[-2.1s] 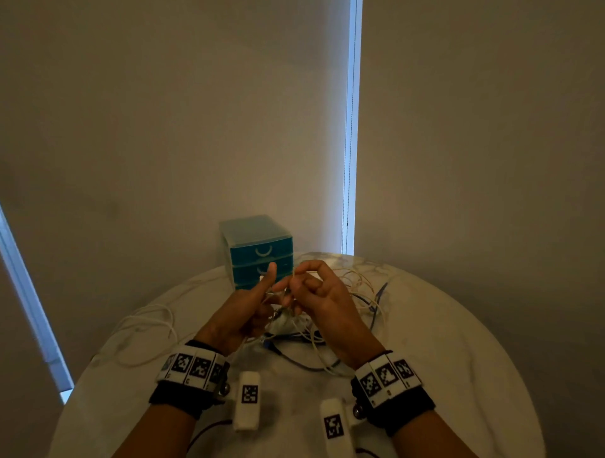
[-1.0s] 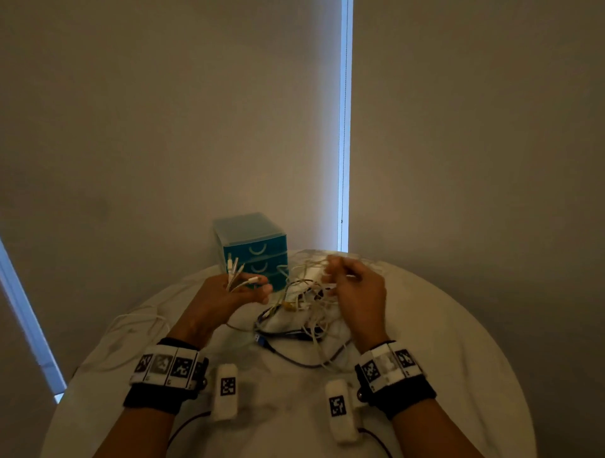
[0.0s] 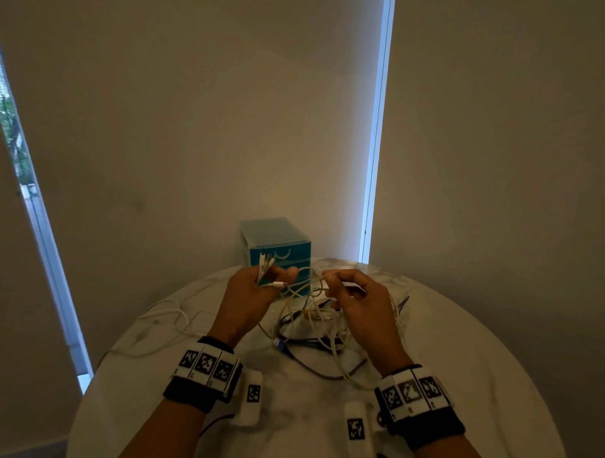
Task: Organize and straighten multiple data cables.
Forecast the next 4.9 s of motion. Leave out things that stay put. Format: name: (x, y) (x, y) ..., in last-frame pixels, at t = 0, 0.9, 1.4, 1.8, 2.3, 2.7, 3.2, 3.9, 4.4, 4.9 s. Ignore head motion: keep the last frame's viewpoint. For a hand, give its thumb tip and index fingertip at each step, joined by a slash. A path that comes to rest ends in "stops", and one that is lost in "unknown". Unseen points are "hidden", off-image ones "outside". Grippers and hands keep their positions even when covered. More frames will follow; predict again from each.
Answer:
bunch of white data cables: (264, 271) (274, 273) (270, 267) (157, 247) (278, 274) (276, 285) (256, 280) (136, 263) (97, 239) (279, 263)
tangle of white cables: (320, 312) (321, 321) (329, 311) (349, 315) (340, 315) (345, 323) (310, 319) stops
left hand: (292, 270)/(289, 281) (290, 281)/(298, 270) (290, 265)/(295, 272) (177, 225)/(186, 225) (301, 281)/(305, 285) (295, 288)/(296, 275) (265, 269)/(268, 284) (148, 243)/(161, 264) (137, 237)/(128, 232) (275, 261)/(287, 286)
right hand: (333, 275)/(329, 273) (325, 275)/(315, 272) (297, 294)/(305, 289) (335, 309)/(330, 319) (325, 275)/(307, 297) (332, 287)/(332, 300) (382, 267)/(377, 249) (438, 246)/(454, 242) (248, 206)/(235, 197) (288, 258)/(286, 250)

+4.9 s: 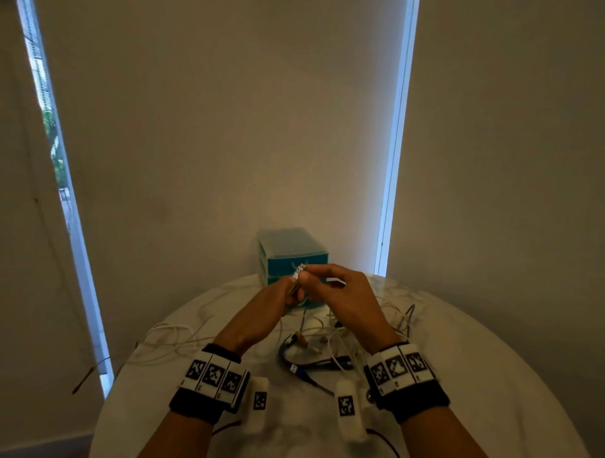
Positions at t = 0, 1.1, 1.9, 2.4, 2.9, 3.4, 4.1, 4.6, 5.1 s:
bunch of white data cables: (298, 276) (282, 268) (269, 271) (279, 276) (296, 303) (279, 307) (292, 279) (308, 315) (276, 295)
tangle of white cables: (342, 338) (342, 338) (342, 338) (370, 341) (379, 336) (364, 341) (363, 333) (371, 332) (378, 340)
dark USB cable: (304, 369) (304, 369) (304, 369) (304, 369) (304, 369) (304, 369) (305, 373) (326, 380) (303, 355)
left hand: (294, 274)/(305, 300) (266, 277)/(258, 298) (283, 238)/(290, 277) (304, 270)/(287, 291) (321, 307)/(309, 321) (289, 323)/(276, 320) (324, 284)/(327, 283) (337, 319)/(329, 336) (294, 304)/(288, 313)
right hand: (307, 272)/(305, 264) (327, 231)/(335, 231) (281, 312)/(301, 283) (313, 340)/(318, 348) (427, 283)/(413, 280) (388, 295)/(378, 292) (330, 297)/(327, 286) (396, 280)/(386, 274) (459, 277)/(451, 265)

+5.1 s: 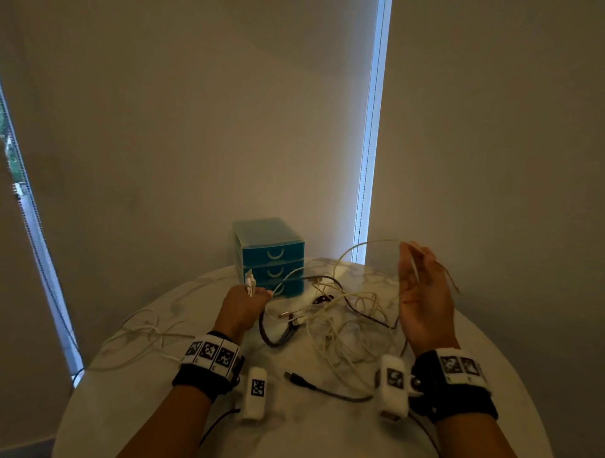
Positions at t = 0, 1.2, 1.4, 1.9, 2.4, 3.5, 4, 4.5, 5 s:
bunch of white data cables: (251, 284) (262, 252) (263, 276) (265, 267) (267, 264) (268, 277) (259, 269) (235, 259) (272, 289)
tangle of white cables: (345, 321) (324, 325) (325, 322) (316, 326) (318, 330) (330, 324) (314, 324) (301, 324) (320, 323)
dark USB cable: (279, 342) (274, 345) (274, 345) (274, 349) (273, 354) (276, 348) (275, 351) (273, 351) (287, 357)
left hand: (270, 292)/(263, 302) (276, 248)/(271, 279) (286, 263)/(282, 294) (290, 266)/(298, 281) (289, 261)/(302, 271) (296, 280)/(288, 270) (287, 265)/(287, 275) (267, 248)/(267, 247) (302, 300)/(300, 304)
right hand: (427, 260)/(420, 249) (317, 285)/(310, 280) (316, 276)/(319, 265) (321, 294)/(325, 270) (326, 286)/(324, 276) (374, 256)/(373, 249) (318, 301)/(311, 295) (310, 299)/(304, 294) (374, 262)/(364, 257)

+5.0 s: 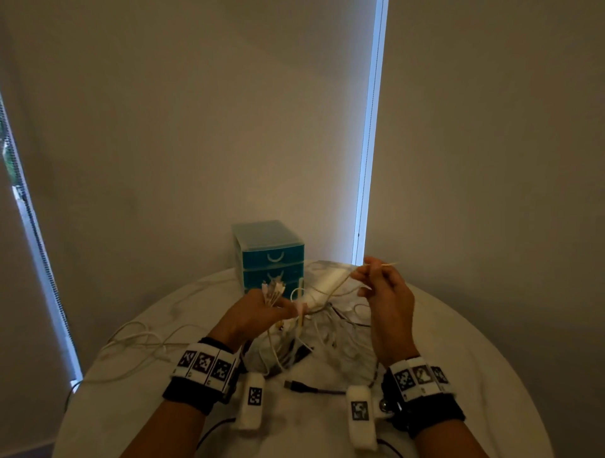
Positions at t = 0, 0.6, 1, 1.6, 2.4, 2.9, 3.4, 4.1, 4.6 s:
bunch of white data cables: (272, 293) (294, 293) (281, 280) (237, 261) (229, 256) (219, 267) (222, 261) (201, 250) (125, 208)
tangle of white cables: (321, 326) (325, 334) (320, 330) (306, 328) (303, 340) (271, 345) stops
dark USB cable: (288, 361) (290, 366) (290, 366) (287, 371) (287, 370) (267, 383) stops
left hand: (303, 303)/(301, 307) (326, 307)/(325, 292) (314, 286)/(308, 279) (264, 252)/(267, 252) (259, 247)/(265, 245) (227, 254)/(245, 267) (230, 253)/(246, 260) (219, 230)/(229, 237) (154, 213)/(156, 230)
right hand: (375, 265)/(364, 259) (357, 266)/(341, 257) (362, 265)/(345, 253) (313, 312)/(307, 309) (281, 304)/(280, 303) (338, 281)/(331, 278) (323, 234)/(317, 235) (353, 212)/(345, 220) (284, 222)/(292, 233)

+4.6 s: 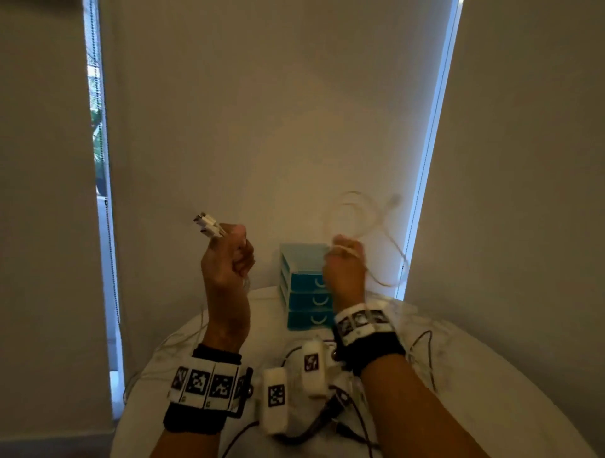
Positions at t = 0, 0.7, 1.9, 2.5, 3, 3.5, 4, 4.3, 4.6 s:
bunch of white data cables: (213, 229) (257, 244) (243, 244) (265, 258) (200, 233) (267, 238) (298, 260) (289, 257) (299, 275)
tangle of white cables: (340, 378) (340, 378) (340, 378) (340, 378) (340, 378) (340, 378) (340, 378) (352, 367) (374, 338)
left hand: (236, 235)/(236, 251) (256, 242)/(282, 241) (266, 269)/(252, 264) (285, 264)/(283, 265) (218, 235)/(212, 248) (267, 220)/(282, 250) (297, 252)/(312, 261) (282, 247)/(296, 259) (310, 266)/(314, 294)
right hand: (341, 251)/(345, 261) (330, 258)/(326, 254) (346, 250)/(345, 241) (307, 231)/(306, 224) (362, 244)/(363, 253) (291, 270)/(293, 272) (295, 361)/(298, 340) (288, 407)/(290, 384) (371, 317)/(367, 321)

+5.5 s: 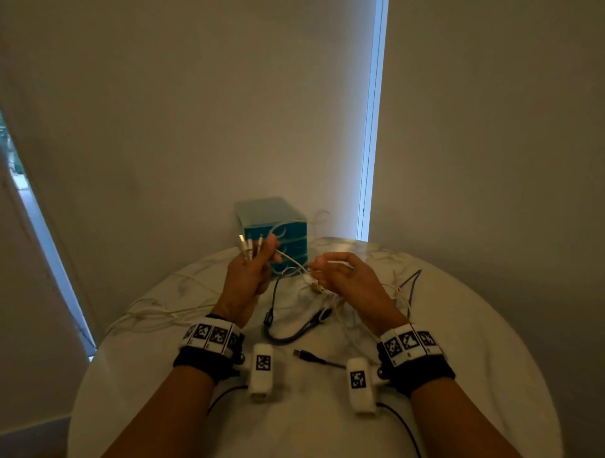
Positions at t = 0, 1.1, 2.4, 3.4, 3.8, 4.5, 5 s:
bunch of white data cables: (250, 250) (283, 266) (245, 249) (251, 251) (282, 279) (286, 279) (273, 276)
tangle of white cables: (331, 293) (329, 297) (312, 291) (303, 295) (317, 297) (328, 304) (326, 298)
left hand: (270, 238)/(277, 252) (310, 277)/(313, 263) (280, 254)/(277, 262) (277, 247)/(286, 263) (306, 277)/(315, 300) (310, 300)/(307, 308) (300, 284)/(308, 290)
right hand: (320, 259)/(321, 257) (327, 254)/(337, 256) (350, 243)/(328, 256) (307, 272)/(299, 286) (337, 250)/(327, 247) (337, 242)/(312, 252) (361, 231)/(344, 227)

